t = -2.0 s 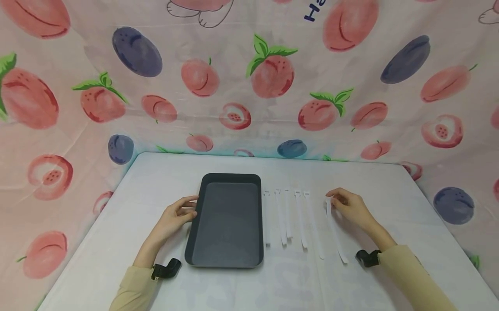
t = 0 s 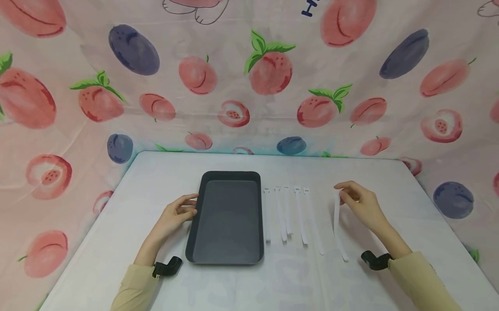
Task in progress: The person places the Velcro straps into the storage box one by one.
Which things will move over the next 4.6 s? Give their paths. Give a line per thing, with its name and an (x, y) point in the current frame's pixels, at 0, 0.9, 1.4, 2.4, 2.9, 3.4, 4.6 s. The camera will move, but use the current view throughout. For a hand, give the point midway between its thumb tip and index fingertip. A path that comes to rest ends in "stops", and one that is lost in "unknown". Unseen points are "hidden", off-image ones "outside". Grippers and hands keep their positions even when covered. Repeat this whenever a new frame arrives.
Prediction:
white Velcro strap: (337, 225) (343, 223) (343, 223) (337, 221) (329, 221) (318, 219) (288, 216)
right hand: (339, 189) (346, 185) (346, 183) (341, 180) (334, 179) (325, 176) (294, 172)

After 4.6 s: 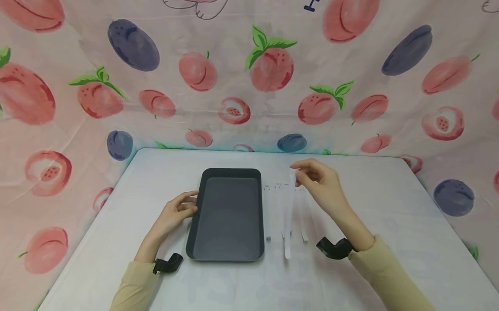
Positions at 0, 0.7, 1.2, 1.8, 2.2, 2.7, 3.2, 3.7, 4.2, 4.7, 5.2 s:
white Velcro strap: (288, 213) (273, 209) (263, 206) (247, 204) (238, 202) (228, 202) (215, 205) (209, 208) (204, 212) stops
right hand: (295, 169) (278, 164) (267, 162) (251, 159) (243, 159) (235, 161) (224, 165) (218, 172) (214, 177) (214, 179) (213, 181)

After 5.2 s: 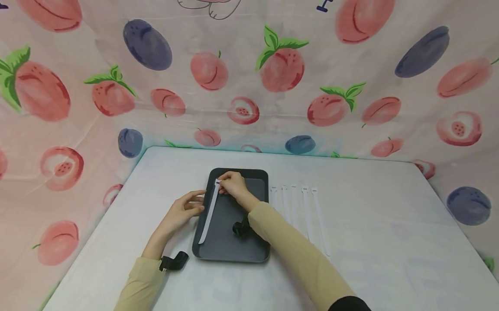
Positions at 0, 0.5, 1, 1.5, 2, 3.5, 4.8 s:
right hand: (221, 181) (221, 183) (218, 184) (221, 186) (225, 187) (246, 193) (283, 188)

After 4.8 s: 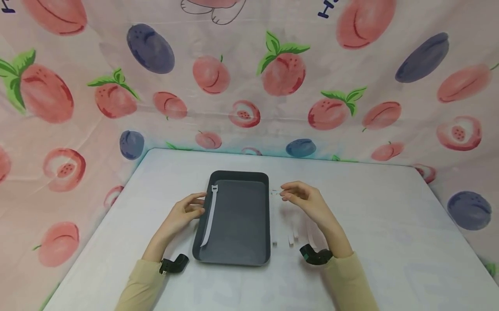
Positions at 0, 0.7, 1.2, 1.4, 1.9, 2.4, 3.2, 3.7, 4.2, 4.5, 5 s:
right hand: (284, 191) (308, 184) (313, 186) (315, 188) (320, 189) (322, 191) (319, 192) (320, 191) (321, 192) (322, 190) (324, 187)

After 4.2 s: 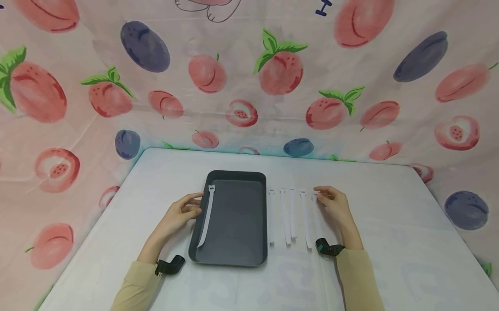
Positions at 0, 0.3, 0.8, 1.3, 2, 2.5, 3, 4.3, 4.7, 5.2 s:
white Velcro strap: (318, 224) (317, 223) (318, 222) (321, 220) (324, 219) (326, 217) (328, 217) (321, 217) (316, 216) (304, 219)
right hand: (318, 192) (319, 190) (322, 187) (324, 184) (327, 182) (332, 178) (336, 177) (336, 174) (329, 174) (314, 177)

